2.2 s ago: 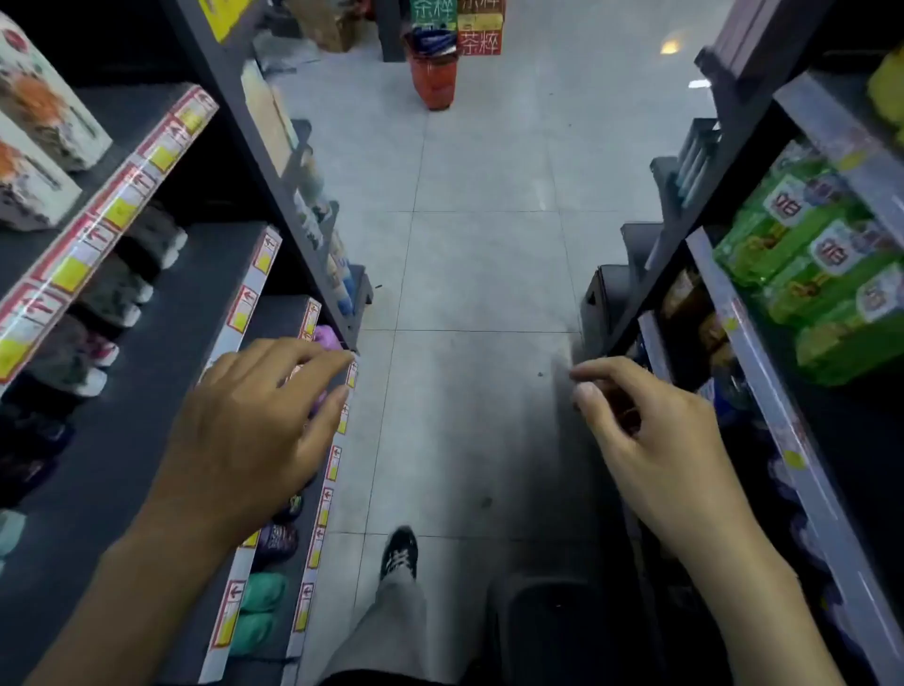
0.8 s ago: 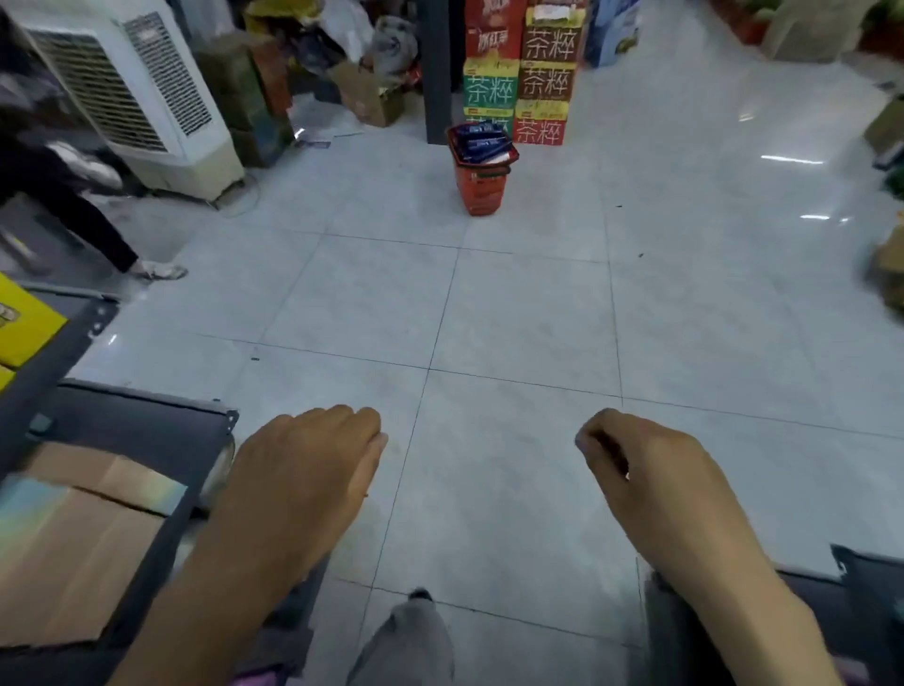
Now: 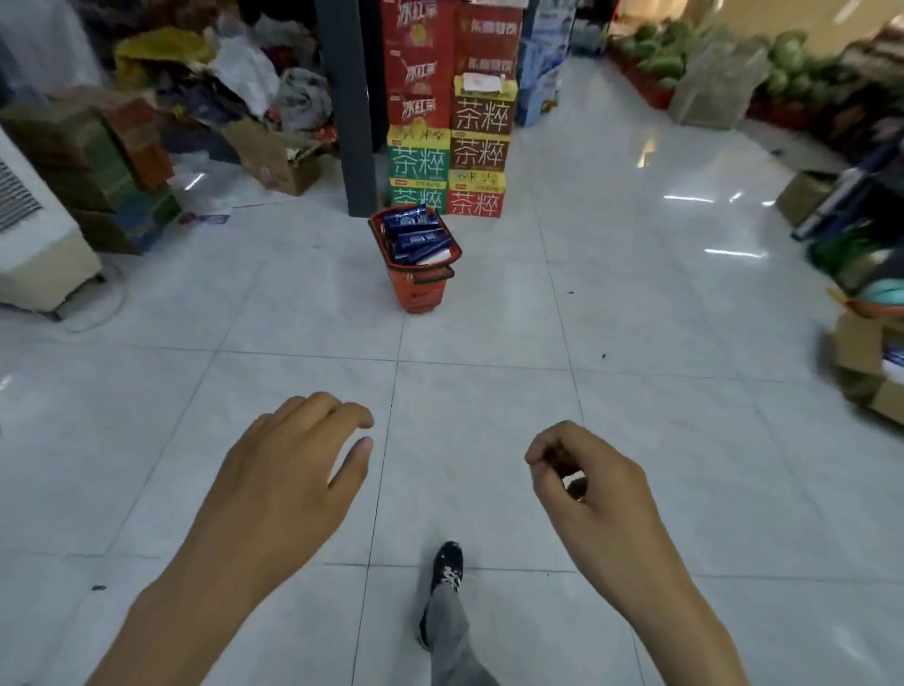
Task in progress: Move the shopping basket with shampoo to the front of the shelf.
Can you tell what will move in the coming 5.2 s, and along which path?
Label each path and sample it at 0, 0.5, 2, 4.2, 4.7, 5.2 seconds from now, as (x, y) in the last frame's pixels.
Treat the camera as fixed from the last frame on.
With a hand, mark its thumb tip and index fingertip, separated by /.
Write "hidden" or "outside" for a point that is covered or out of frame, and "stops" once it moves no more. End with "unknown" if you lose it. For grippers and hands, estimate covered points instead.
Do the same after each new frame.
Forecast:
red shopping basket: (417, 259) (417, 259) (414, 262) (457, 343) (467, 507) outside
left hand: (361, 443)/(366, 431) (404, 189)/(399, 185) (398, 147)/(395, 152) (507, 150)/(511, 161) unknown
right hand: (537, 467)/(524, 467) (408, 183)/(416, 185) (419, 172)/(418, 175) (377, 211)/(373, 209) unknown

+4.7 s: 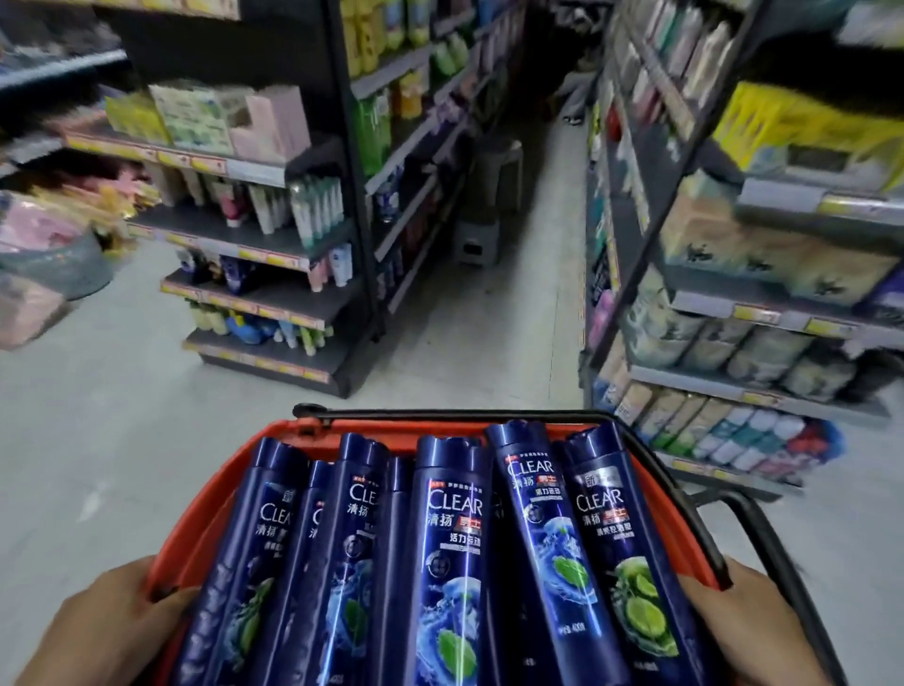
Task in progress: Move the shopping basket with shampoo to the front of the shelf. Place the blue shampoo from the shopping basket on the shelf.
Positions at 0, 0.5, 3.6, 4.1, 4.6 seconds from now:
red shopping basket: (453, 564) (485, 315) hidden hidden (537, 230)

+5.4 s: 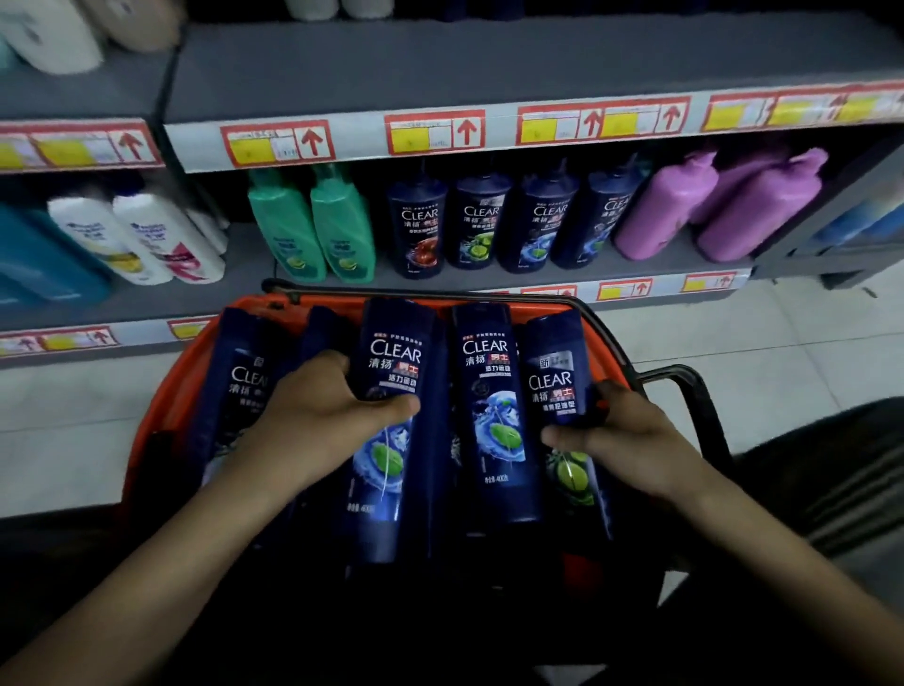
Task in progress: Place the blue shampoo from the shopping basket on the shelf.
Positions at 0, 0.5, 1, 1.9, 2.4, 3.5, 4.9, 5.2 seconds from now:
dark blue CLEAR shampoo bottle with mint splash label: (387, 424) (439, 326) (511, 191) outside outside outside stops
dark blue CLEAR shampoo bottle with lime label: (566, 424) (593, 326) (630, 192) outside outside outside stops
dark blue CLEAR shampoo bottle with lime label: hidden hidden hidden hidden hidden hidden (425, 414) (452, 433)
dark blue CLEAR shampoo bottle with mint splash label: (494, 413) (494, 413) hidden hidden hidden hidden (531, 417) (524, 416)

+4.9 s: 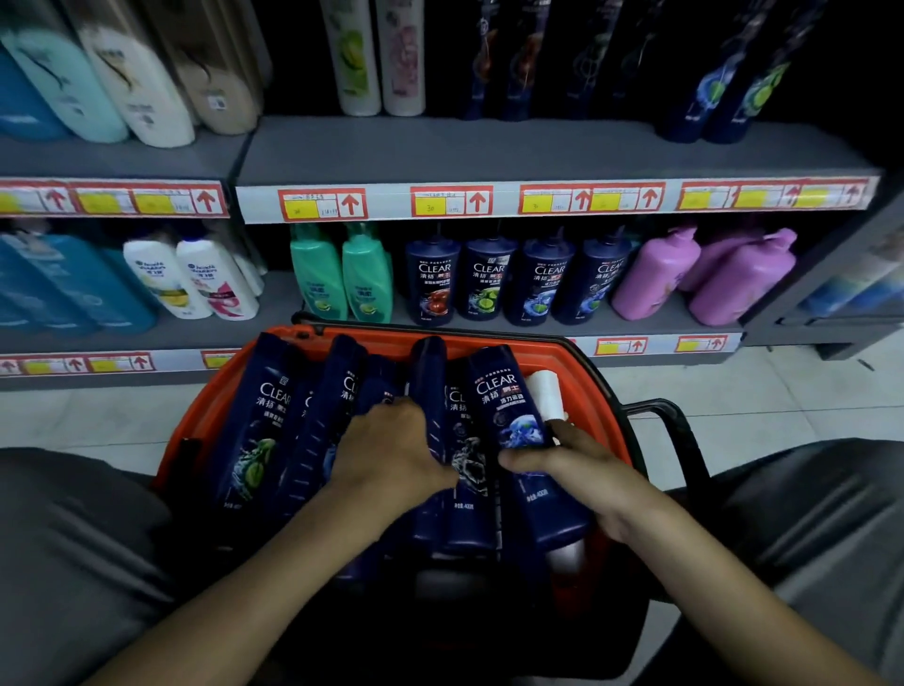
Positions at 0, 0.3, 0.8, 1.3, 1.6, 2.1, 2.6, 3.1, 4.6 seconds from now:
dark blue CLEAR shampoo bottle with lime label: (427, 431) (456, 452) (525, 317) (623, 36) (619, 47) (615, 48) (628, 36) (632, 33) (613, 74)
dark blue CLEAR shampoo bottle with mint splash label: (524, 446) (519, 445) (534, 343) (631, 70) (643, 76) (619, 77) (643, 55) (650, 54) (656, 68)
dark blue CLEAR shampoo bottle with charcoal label: (470, 460) (470, 460) (470, 460) hidden hidden hidden hidden hidden (389, 478)
left hand: (459, 467)/(423, 437) (439, 464)/(423, 429) (470, 384)/(472, 313) (565, 127)/(568, 57) (565, 121)/(577, 63) (576, 135)/(570, 85) (587, 112)/(581, 86) (596, 109)/(572, 76) (417, 468)/(402, 454)
right hand: (498, 462)/(510, 432) (500, 454)/(492, 440) (538, 390)/(531, 325) (630, 129)/(644, 42) (634, 110)/(657, 49) (620, 135)/(640, 92) (639, 109)/(658, 79) (640, 119)/(672, 95) (421, 474)/(449, 401)

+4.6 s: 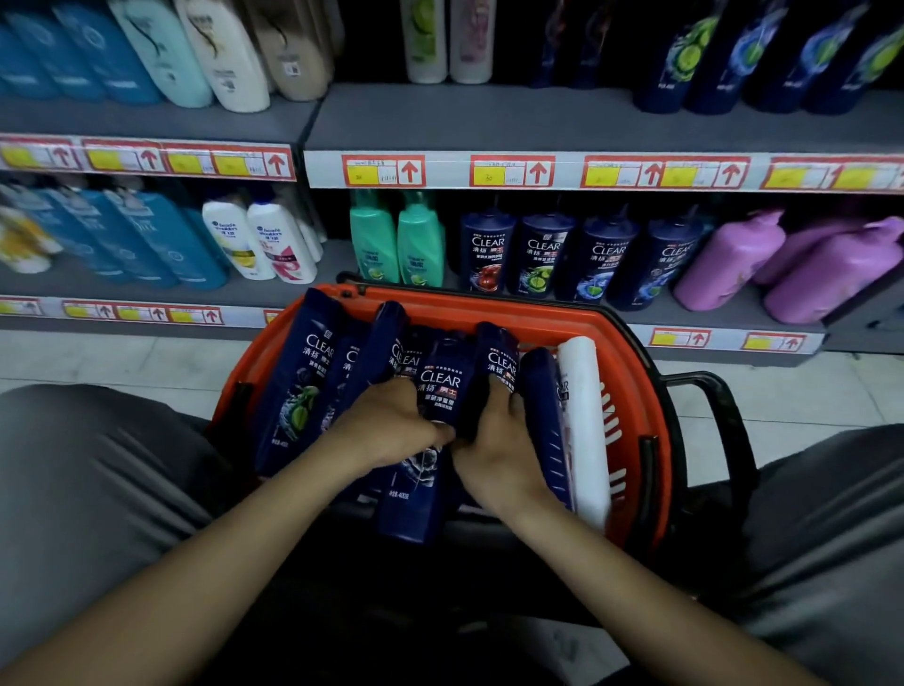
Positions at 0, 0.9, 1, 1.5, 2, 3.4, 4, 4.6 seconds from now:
dark blue CLEAR shampoo bottle with charcoal label: (428, 436) (430, 412) (439, 398) (648, 90) outside (717, 5) (714, 21) (714, 21)
dark blue CLEAR shampoo bottle with charcoal label: (492, 396) (498, 429) (514, 407) (743, 68) (827, 13) (791, 7) (782, 17) (782, 17)
dark blue CLEAR shampoo bottle with charcoal label: (545, 431) (545, 431) (545, 431) (545, 431) (545, 431) (545, 431) (545, 431) (508, 415)
left hand: (455, 432)/(442, 417) (455, 402)/(441, 390) (455, 390)/(439, 370) (652, 149)/(641, 70) (743, 59)/outside (697, 104)/(682, 37) (510, 305)/(507, 266) (447, 431)/(438, 432)
right hand: (458, 439)/(492, 372) (477, 396)/(459, 407) (496, 393)/(474, 386) (709, 147)/(727, 55) (782, 64)/outside (727, 94)/(808, 26) (596, 295)/(583, 235) (474, 451)/(518, 426)

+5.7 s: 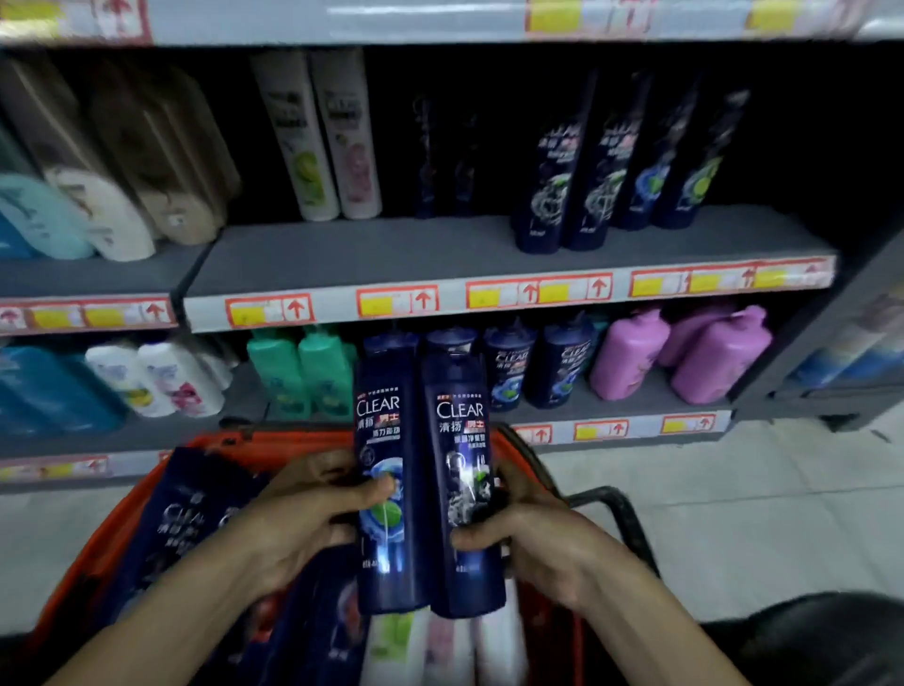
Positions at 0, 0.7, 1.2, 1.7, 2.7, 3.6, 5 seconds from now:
dark blue CLEAR shampoo bottle with mint splash label: (388, 474) (675, 187) (671, 168) (660, 171) (652, 194) stops
dark blue CLEAR shampoo bottle with charcoal label: (463, 474) (790, 153) (756, 157) (745, 162) (736, 153) hidden hidden
dark blue CLEAR shampoo bottle with lime label: (162, 537) hidden hidden hidden hidden (171, 569) (254, 524)
dark blue CLEAR shampoo bottle with red emblem label: (336, 622) (336, 622) (336, 622) (336, 622) (336, 622) (336, 622) (326, 568)
left hand: (395, 495)/(398, 472) (695, 223)/(689, 168) (693, 185)/(687, 145) (665, 219)/(654, 170) (621, 270)/(614, 212) (154, 616)/(144, 582) (234, 563)/(254, 516)
right hand: (458, 562)/(449, 478) (730, 234)/(756, 160) (711, 209)/(736, 156) (700, 221)/(736, 175) (636, 242)/(667, 201) (221, 597)/(234, 569) (328, 575)/(349, 562)

